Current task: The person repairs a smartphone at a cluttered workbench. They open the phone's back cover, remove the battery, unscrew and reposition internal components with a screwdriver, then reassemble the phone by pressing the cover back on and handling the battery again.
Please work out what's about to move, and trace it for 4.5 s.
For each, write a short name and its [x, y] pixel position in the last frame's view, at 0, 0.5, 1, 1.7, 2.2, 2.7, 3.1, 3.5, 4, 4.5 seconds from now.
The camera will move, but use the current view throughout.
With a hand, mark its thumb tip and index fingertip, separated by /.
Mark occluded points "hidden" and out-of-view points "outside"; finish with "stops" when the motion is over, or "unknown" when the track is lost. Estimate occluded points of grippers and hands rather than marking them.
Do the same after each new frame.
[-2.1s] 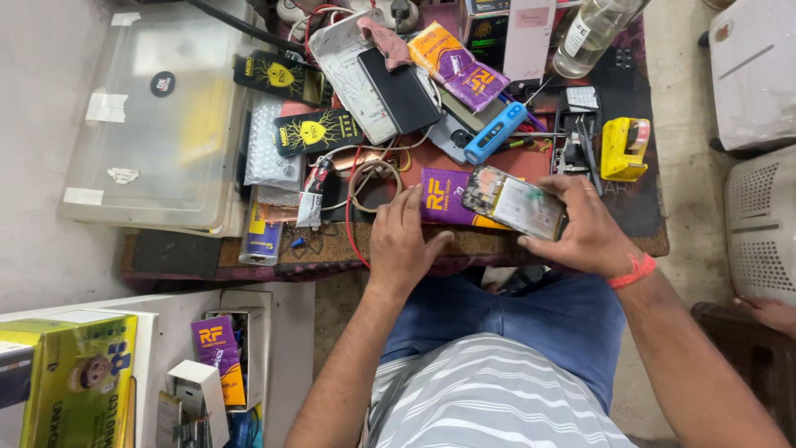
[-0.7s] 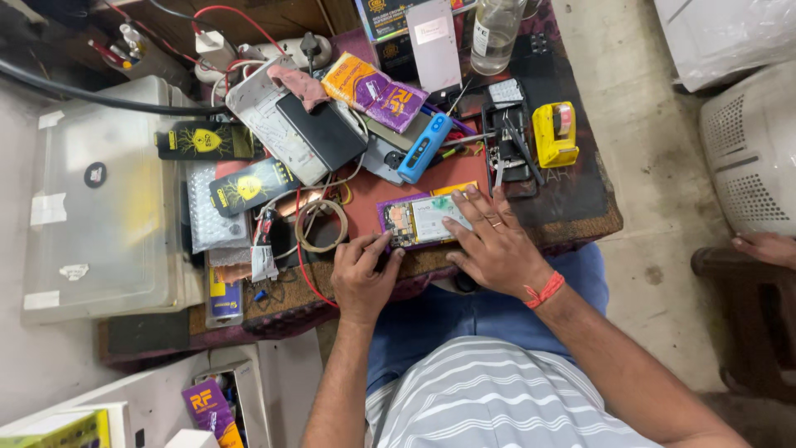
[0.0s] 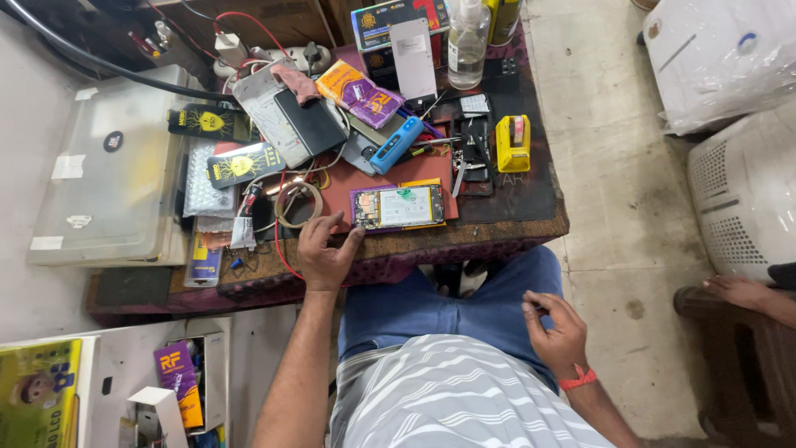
small black motherboard cover: [471, 163] [471, 163] [471, 163] [483, 151] [453, 147] [373, 201] [376, 221] [376, 228] [369, 216] [367, 215]
black plastic phone frame: [475, 152] [475, 152] [487, 142] [481, 134] [480, 130] [469, 202] [455, 177] stops
left hand: [361, 230]/[340, 214] [362, 232]/[340, 216] [452, 187]/[451, 169] [485, 163]/[461, 143] [453, 156]/[438, 144] [361, 199]/[366, 194] [373, 234]/[377, 229] [377, 241]/[379, 232] [360, 243]/[352, 230] [366, 243]/[362, 232]
right hand: [526, 303]/[530, 293] [477, 205]/[478, 186] [509, 169]/[508, 161] [524, 139]/[519, 137] [519, 129]/[514, 126] [479, 215]/[474, 205] [382, 269]/[387, 214] [381, 258]/[377, 227] [385, 235]/[373, 207] [382, 239]/[371, 214]

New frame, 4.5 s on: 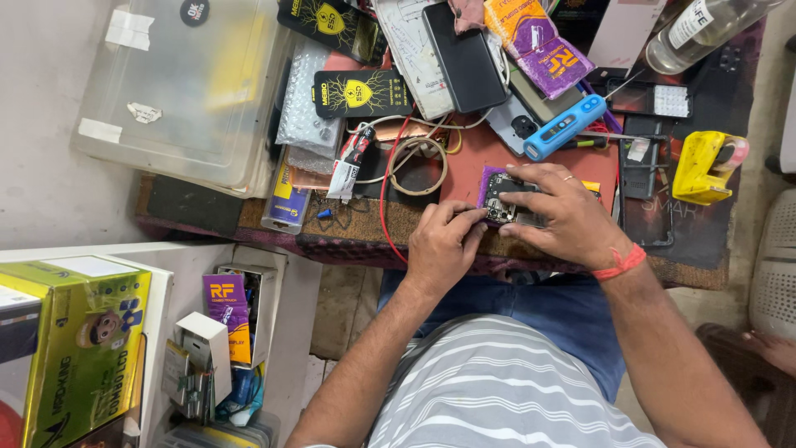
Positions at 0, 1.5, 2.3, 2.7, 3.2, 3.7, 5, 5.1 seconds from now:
small black motherboard cover: [504, 198] [476, 180] [474, 179] [503, 198] stops
black plastic phone frame: [647, 193] [647, 193] [647, 193] [647, 193] [647, 193] [641, 210] [620, 237] [626, 201]
left hand: [482, 226]/[483, 212] [465, 198]/[459, 187] [464, 198]/[459, 187] [489, 220]/[483, 206] [482, 218]/[483, 201] [477, 218]/[479, 204] [549, 259]/[548, 245] [522, 257]/[516, 239]
right hand: [508, 230]/[505, 197] [523, 237]/[513, 217] [526, 216]/[514, 199] [550, 194]/[543, 174] [619, 183]/[622, 171] [625, 238]/[657, 229] [623, 302]/[644, 249] [606, 258]/[657, 217]

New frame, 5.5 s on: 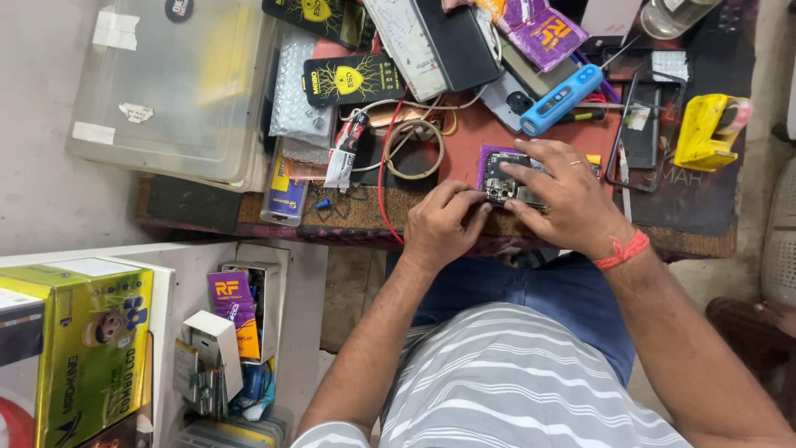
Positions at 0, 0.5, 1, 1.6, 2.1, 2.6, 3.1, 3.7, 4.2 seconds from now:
small black motherboard cover: [505, 178] [506, 182] [509, 183] [511, 181] [509, 182] [510, 182] [511, 182] [554, 171] [530, 169]
right hand: [513, 204]/[510, 165] [516, 207]/[507, 178] [519, 197]/[519, 156] [511, 196]/[515, 162] [512, 200]/[514, 165] [514, 201]/[516, 166] [515, 185]/[517, 167] [566, 165]/[564, 150] [546, 167]/[545, 144]

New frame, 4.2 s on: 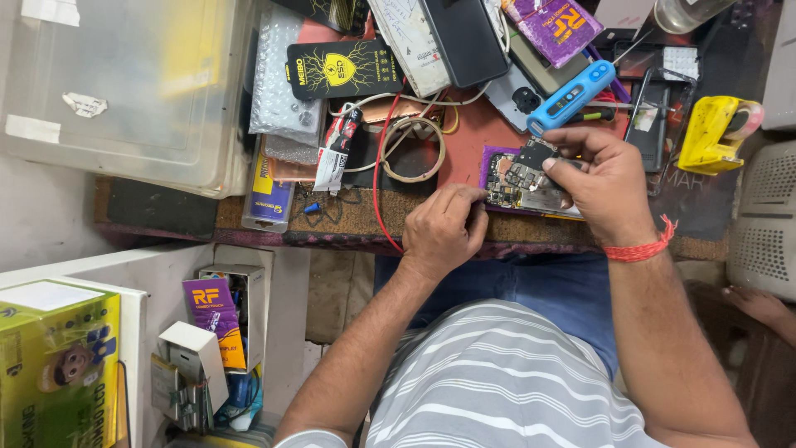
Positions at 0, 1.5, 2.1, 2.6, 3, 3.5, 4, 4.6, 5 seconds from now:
small black motherboard cover: [531, 167] [511, 182] [509, 181] stops
black and green screwdriver: [593, 116] [593, 116] [593, 116] [593, 116] [593, 116] [593, 116] [593, 116] [572, 120] [732, 183]
left hand: [481, 205]/[478, 193] [480, 211]/[484, 200] [480, 211]/[484, 199] [482, 211]/[485, 198] [482, 207]/[475, 197] [502, 232]/[506, 181] [507, 221]/[499, 178] [504, 215]/[496, 172] [502, 217]/[492, 169]
right hand: [548, 166]/[547, 141] [507, 188]/[513, 153] [510, 207]/[508, 160] [509, 206]/[511, 155] [508, 205]/[508, 156] [512, 204]/[518, 162] [625, 153]/[631, 138] [578, 130]/[574, 110] [758, 173]/[793, 151]

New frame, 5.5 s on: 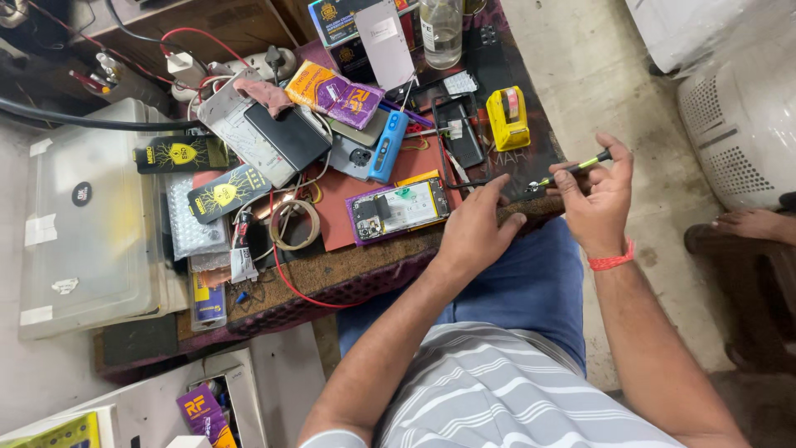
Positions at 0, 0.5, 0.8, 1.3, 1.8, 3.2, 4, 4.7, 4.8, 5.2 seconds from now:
black and green screwdriver: [572, 169] [569, 161] [573, 162] [608, 182] [615, 209] [439, 227] [438, 227] [438, 222] [444, 217] [442, 199]
left hand: [522, 217]/[505, 173] [529, 182]/[527, 176] [518, 174]/[516, 174] [493, 198]/[486, 189] [513, 176]/[510, 176] [401, 244]/[378, 247] [401, 242]/[376, 247] [405, 242]/[381, 241] [403, 244]/[381, 235] [411, 247]/[379, 212]
right hand: [560, 172]/[599, 132] [555, 168]/[591, 129] [559, 162]/[598, 130] [596, 180]/[639, 158] [611, 205]/[648, 188] [426, 242]/[477, 197] [425, 238]/[476, 199] [426, 234]/[473, 194] [431, 229]/[480, 187] [429, 210]/[470, 165]

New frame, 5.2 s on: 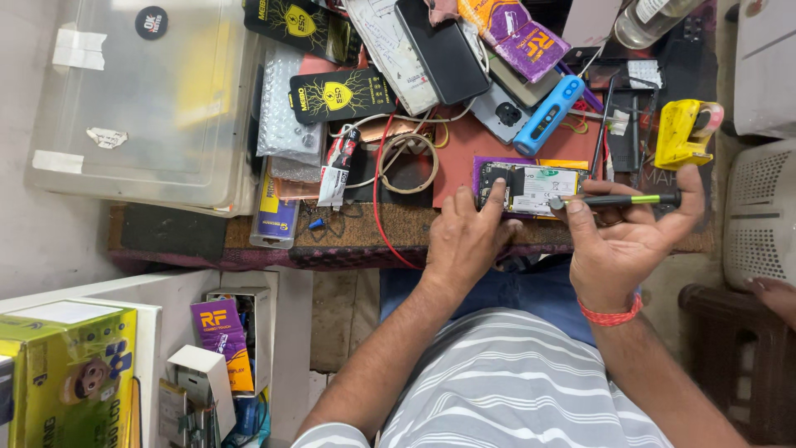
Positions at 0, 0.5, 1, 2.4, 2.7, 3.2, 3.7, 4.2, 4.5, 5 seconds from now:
black and green screwdriver: [618, 200] [535, 141] [529, 145] [591, 202] [592, 201] [594, 165] [531, 141] [528, 145] stops
left hand: [515, 229]/[498, 180] [517, 221]/[498, 178] [516, 221]/[498, 178] [508, 208]/[511, 202] [511, 212]/[512, 206] [510, 218]/[496, 178] [487, 217]/[494, 175] stops
right hand: [574, 202]/[675, 176] [507, 158]/[558, 107] [505, 162]/[542, 111] [547, 210]/[652, 179] [549, 210]/[652, 176] [554, 177]/[650, 134] [507, 158]/[550, 106] [507, 161]/[541, 108] [503, 162]/[534, 116] [500, 160]/[533, 110]

